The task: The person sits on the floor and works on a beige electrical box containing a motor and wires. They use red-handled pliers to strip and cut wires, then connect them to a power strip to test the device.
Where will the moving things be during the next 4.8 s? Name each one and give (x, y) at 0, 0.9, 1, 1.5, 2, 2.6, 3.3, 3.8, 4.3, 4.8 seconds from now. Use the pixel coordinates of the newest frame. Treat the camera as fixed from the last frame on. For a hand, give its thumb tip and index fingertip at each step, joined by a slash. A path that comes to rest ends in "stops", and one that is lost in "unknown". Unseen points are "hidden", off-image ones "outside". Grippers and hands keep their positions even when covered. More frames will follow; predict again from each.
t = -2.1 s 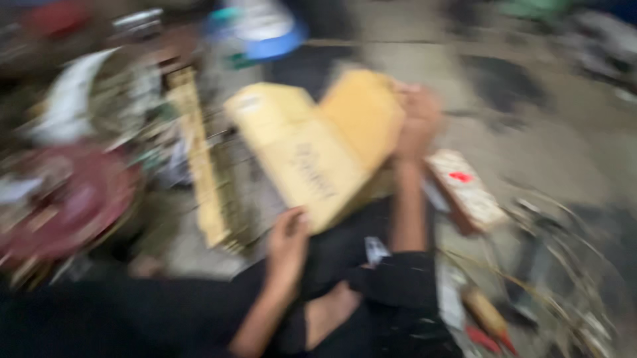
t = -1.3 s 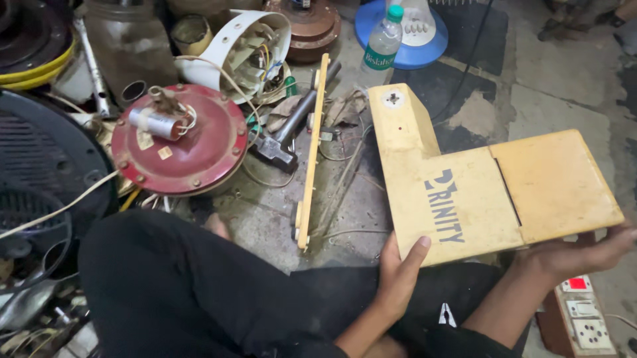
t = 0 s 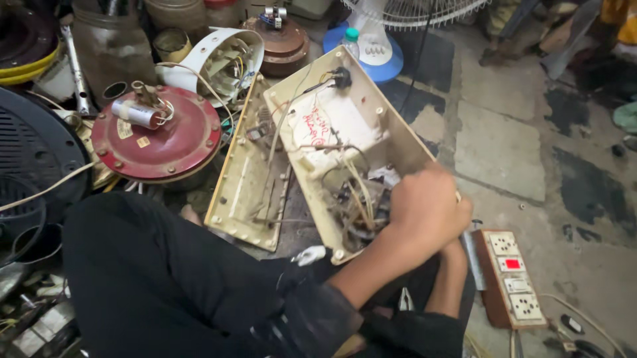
beige motor housing box: (353, 154) (373, 162) (381, 150) (388, 153) (391, 153) (384, 153) (363, 144) (364, 141) (369, 145) (348, 144)
yellow wire with white plug: (311, 256) (417, 241) (423, 278) (322, 319) (322, 326) stops
left hand: (463, 202)/(439, 193) (499, 211)/(494, 200) (518, 302)/(516, 291) (344, 246)/(340, 231) (353, 245)/(347, 241) (386, 253)/(346, 205) (387, 262)/(365, 253) (462, 346)/(449, 331) outside/(463, 356) (364, 321)/(381, 302)
right hand: (434, 214)/(432, 212) (410, 209)/(416, 205) (410, 210)/(417, 206) (396, 248)/(401, 238) (413, 234)/(416, 225) (455, 209)/(421, 199) (443, 205)/(416, 195) (446, 205)/(420, 198) (450, 206)/(421, 200) (432, 210)/(422, 201)

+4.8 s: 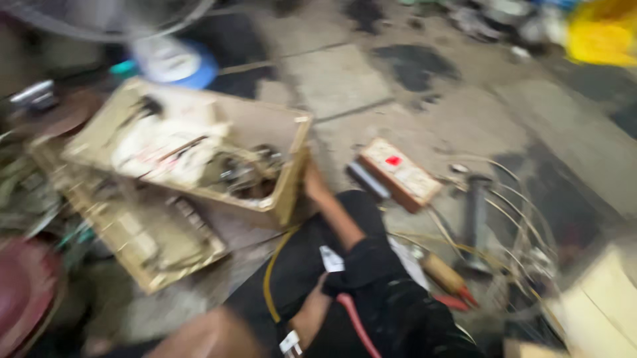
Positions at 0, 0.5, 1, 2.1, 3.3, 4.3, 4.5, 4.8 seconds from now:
beige motor housing box: (199, 154) (218, 149) (229, 144) (239, 138) (228, 153) (252, 158) (252, 155) (256, 155)
beige base cover panel: (139, 224) (139, 224) (133, 219) (90, 242) (118, 208) (111, 200) (103, 200) (101, 201)
left hand: (248, 317)/(260, 287) (178, 316)/(173, 304) (120, 240)/(117, 234) (79, 255)/(52, 239) (103, 232)/(82, 218) (85, 232)/(86, 224) (81, 233)/(84, 227) (79, 235)/(84, 229)
right hand: (309, 154)/(300, 151) (305, 145)/(291, 146) (305, 144)/(287, 145) (303, 150)/(298, 149) (303, 174)/(303, 173) (311, 165)/(309, 164) (311, 161)/(309, 160) (309, 160)/(306, 159)

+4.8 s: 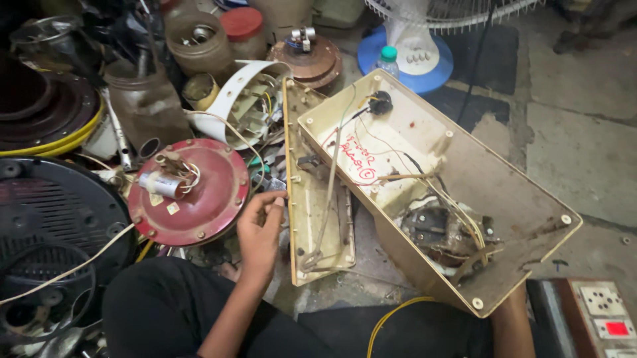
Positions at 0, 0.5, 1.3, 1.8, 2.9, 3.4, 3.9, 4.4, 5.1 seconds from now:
beige motor housing box: (435, 194) (435, 195) (430, 193) (443, 190) (416, 218) (434, 253) (433, 272) (451, 300) (466, 311)
beige base cover panel: (317, 189) (311, 196) (309, 198) (329, 183) stops
grey knotted power cord: (312, 259) (312, 259) (312, 259) (312, 259) hidden (320, 319) (236, 289) (508, 292) outside
left hand: (280, 202)/(285, 196) (277, 205)/(282, 201) (273, 204)/(280, 201) (273, 204)/(280, 199) (354, 283)/(359, 258) (328, 317)/(318, 294) (283, 315)/(271, 285) (537, 351)/(496, 285) outside
right hand: (493, 241)/(489, 236) (492, 239)/(488, 232) (494, 248)/(486, 243) (502, 249)/(502, 238) (523, 232)/(480, 253) (621, 278)/(558, 289) (494, 325)/(481, 325) (547, 303)/(515, 289) outside

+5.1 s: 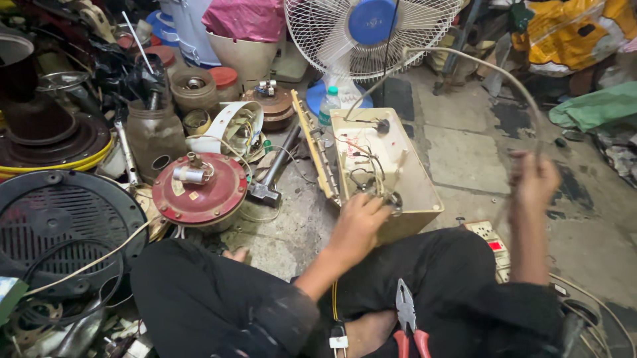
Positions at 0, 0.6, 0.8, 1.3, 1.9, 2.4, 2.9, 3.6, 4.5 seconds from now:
beige motor housing box: (383, 169) (362, 152) (359, 142) (363, 134) (375, 151) (338, 150) (346, 176) (339, 183) (339, 183)
red-handled pliers: (408, 323) (408, 323) (408, 323) (408, 323) (408, 323) (408, 323) (408, 323) (382, 325) (420, 294)
grey knotted power cord: (498, 70) (366, 217) (351, 196) (347, 182) (391, 161) (365, 142) (314, 225) stops
left hand: (376, 220)/(387, 208) (331, 220)/(345, 204) (331, 219)/(344, 203) (354, 211)/(354, 194) (326, 179)/(334, 174) (318, 172)/(315, 179) (296, 170)/(285, 182) (264, 175)/(258, 172) (393, 237)/(395, 234)
right hand: (531, 154)/(517, 159) (442, 247)/(445, 239) (431, 225)/(433, 213) (435, 209)/(436, 206) (385, 236)/(399, 194) (370, 221)/(380, 177) (315, 250)/(333, 233) (386, 292)/(407, 276) (425, 308)/(406, 286)

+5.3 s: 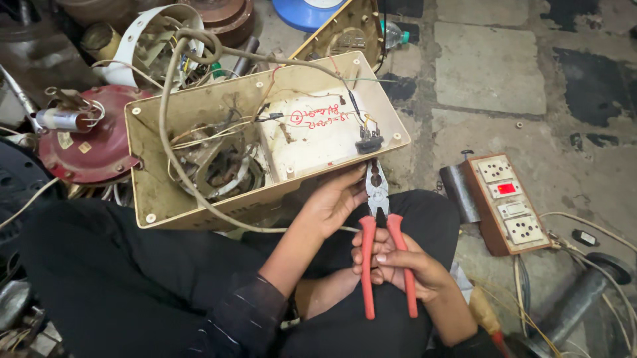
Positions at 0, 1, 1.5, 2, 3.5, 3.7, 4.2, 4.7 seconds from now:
beige motor housing box: (264, 139) (270, 142) (261, 157) (224, 149) (274, 138) (291, 139) (311, 128) (282, 128)
red-handled pliers: (382, 229) (378, 232) (376, 224) (392, 218) (339, 317) (345, 326) stops
grey knotted power cord: (209, 207) (209, 207) (209, 207) (209, 207) (209, 207) (209, 207) (422, 226) (428, 220)
left hand: (360, 171)/(364, 161) (345, 161)/(356, 151) (348, 172)/(359, 162) (338, 177)/(347, 155) (356, 172)/(366, 153) (359, 172)/(360, 155) (312, 239)/(316, 228) (299, 268)/(307, 256)
right hand: (380, 258)/(358, 239) (366, 256)/(363, 239) (370, 253)/(381, 235) (381, 240)/(398, 225) outside/(394, 311) (563, 273)/(568, 261) (620, 278)/outside outside

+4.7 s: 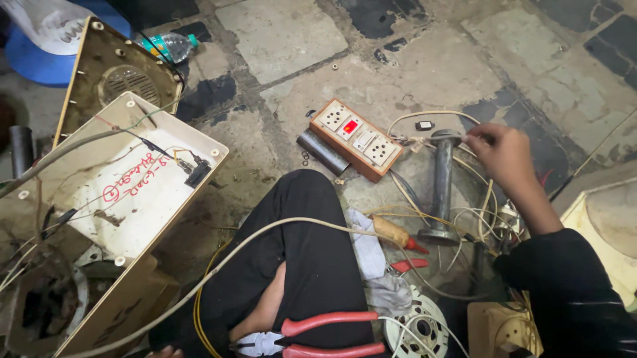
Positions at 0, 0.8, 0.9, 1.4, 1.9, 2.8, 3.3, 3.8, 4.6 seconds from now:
beige motor housing box: (95, 224) (87, 232) (87, 232) (91, 235) (79, 236) (57, 259) (86, 248) (73, 246) (82, 249)
red-handled pliers: (304, 338) (304, 338) (304, 338) (304, 338) (304, 338) (304, 338) (304, 338) (298, 302) (284, 264)
grey knotted power cord: (279, 222) (268, 229) (268, 230) (273, 238) (269, 239) (269, 237) (202, 293) stops
left hand: (228, 326)/(228, 309) (290, 273)/(307, 266) (290, 271)/(307, 264) (288, 266)/(309, 260) (285, 265)/(308, 260) outside/(43, 356) outside outside (211, 194)/(215, 185)
right hand: (467, 141)/(473, 137) (443, 144)/(441, 154) (439, 142)/(435, 145) (438, 143)/(428, 140) (442, 147)/(428, 147) (439, 158)/(425, 149) (345, 289)/(326, 262) (323, 311)/(307, 295) (299, 284)/(272, 262)

